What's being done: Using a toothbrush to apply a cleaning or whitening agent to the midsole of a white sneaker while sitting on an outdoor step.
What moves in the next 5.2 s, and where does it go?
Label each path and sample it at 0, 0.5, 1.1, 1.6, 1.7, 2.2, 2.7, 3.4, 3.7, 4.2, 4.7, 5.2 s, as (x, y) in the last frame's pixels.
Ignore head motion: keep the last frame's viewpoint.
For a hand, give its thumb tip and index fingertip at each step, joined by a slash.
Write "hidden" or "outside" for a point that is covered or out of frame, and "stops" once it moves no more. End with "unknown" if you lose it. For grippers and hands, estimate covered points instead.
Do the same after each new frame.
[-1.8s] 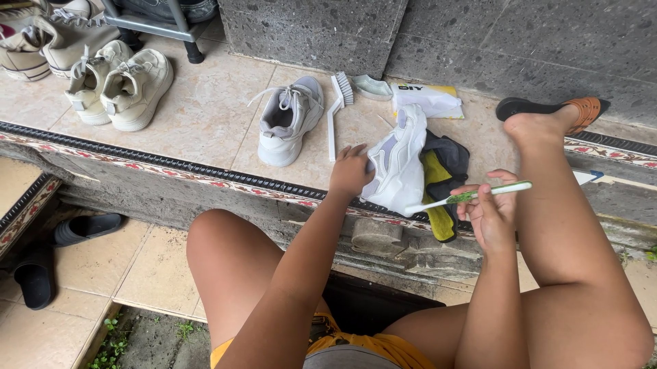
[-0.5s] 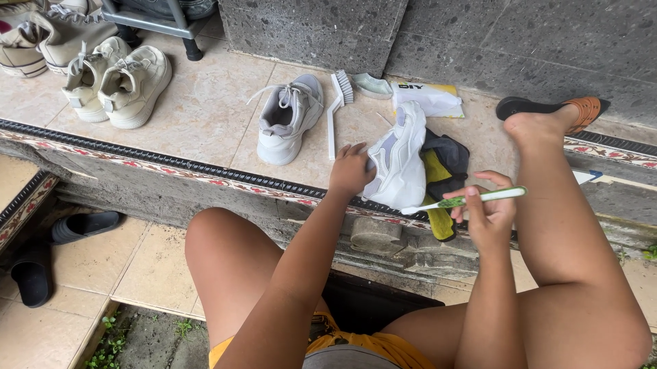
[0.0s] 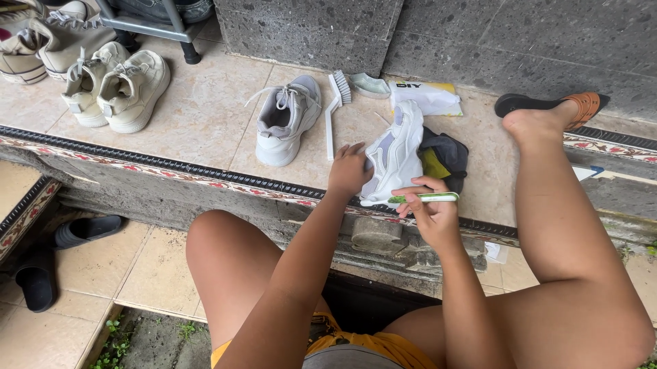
green and white toothbrush: (411, 199) (463, 200) (430, 196) (478, 201) (473, 201) (473, 191) (473, 187) (471, 181) (468, 189) (467, 183) (471, 180) (466, 185)
right hand: (411, 196)/(414, 184) (472, 189)/(474, 182) (437, 188)/(440, 184) (491, 187)/(495, 186) (485, 187)/(490, 185) (492, 177)/(495, 174) (493, 176)/(496, 176) (489, 177)/(499, 176) (486, 177)/(496, 175) (486, 176)/(498, 176) (488, 175)/(505, 172) (482, 177)/(500, 175)

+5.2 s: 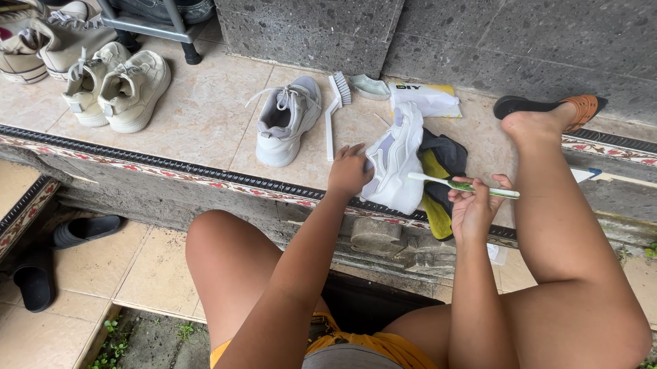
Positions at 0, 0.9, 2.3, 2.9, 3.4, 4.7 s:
right hand: (480, 178)/(498, 176) (478, 177)/(489, 183) (479, 175)/(486, 182) (486, 176)/(493, 178) (488, 177)/(493, 178) (493, 181)/(501, 180)

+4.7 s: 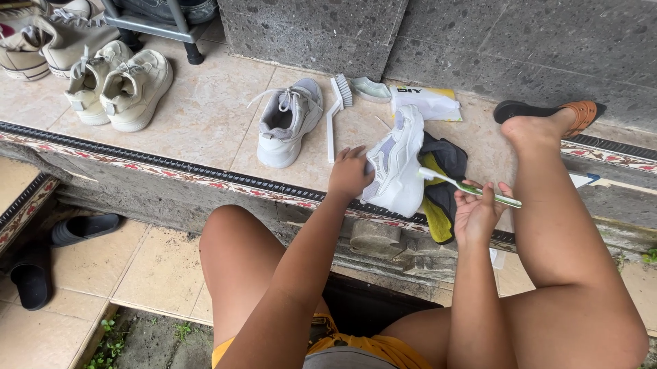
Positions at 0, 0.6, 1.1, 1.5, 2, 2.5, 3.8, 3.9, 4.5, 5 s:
green and white toothbrush: (470, 189) (471, 188) (472, 190) (470, 188) (469, 193) (474, 194) (445, 188) (452, 188) (477, 191) (480, 194)
right hand: (493, 185)/(502, 184) (495, 187)/(501, 188) (496, 188)/(502, 190) (494, 186)/(499, 187) (497, 184)/(498, 184) (501, 186)/(505, 183) (463, 180)/(468, 182) (470, 180)/(473, 182) (496, 185)/(500, 188) (499, 186)/(503, 188)

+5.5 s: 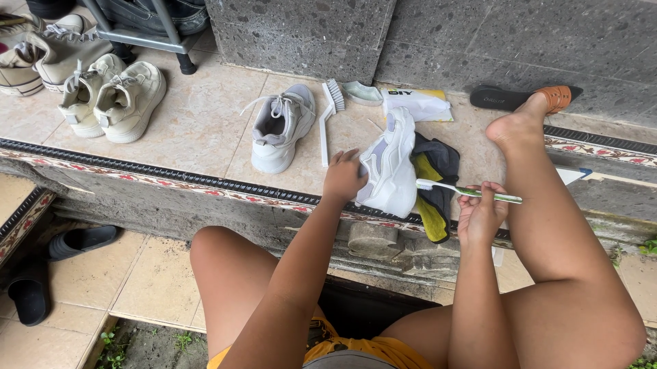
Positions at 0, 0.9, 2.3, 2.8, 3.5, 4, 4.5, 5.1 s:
right hand: (486, 182)/(491, 184) (483, 186)/(494, 187) (486, 183)/(495, 186) (492, 184)/(501, 183) (494, 181)/(507, 173) (491, 185)/(506, 170) (496, 185)/(508, 170) (490, 181)/(497, 178)

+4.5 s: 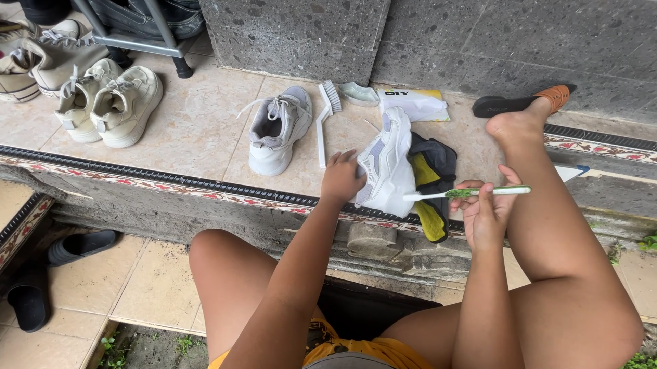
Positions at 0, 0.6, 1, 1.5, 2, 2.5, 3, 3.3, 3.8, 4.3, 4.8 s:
green and white toothbrush: (466, 193) (466, 197) (457, 197) (461, 180) (462, 188) (463, 184) (457, 187) (453, 188) (459, 180) (452, 189) (445, 187)
right hand: (492, 183)/(504, 168) (486, 180)/(493, 176) (473, 185)/(476, 186) (481, 180)/(482, 184) (486, 181)/(486, 182) (489, 179)/(489, 178) (478, 180)/(489, 165) (474, 181)/(481, 168) (478, 178)/(485, 168) (476, 179)/(478, 173) (467, 179)/(468, 174)

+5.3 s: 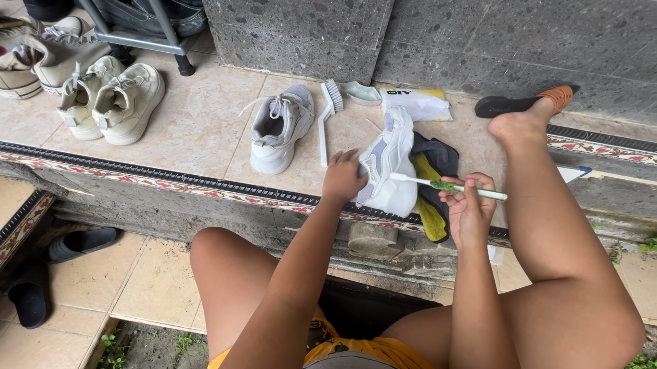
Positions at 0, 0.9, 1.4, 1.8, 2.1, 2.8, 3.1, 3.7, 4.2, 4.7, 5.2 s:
green and white toothbrush: (449, 187) (456, 190) (458, 186) (448, 191) (444, 194) (438, 190) (433, 191) (438, 193) (426, 198) stops
right hand: (471, 179)/(471, 176) (482, 179)/(481, 177) (482, 178)/(485, 174) (467, 180)/(469, 176) (463, 180)/(463, 176) (458, 179)/(456, 173) (453, 180)/(452, 178) (459, 181)/(457, 180) (442, 187)/(440, 186) stops

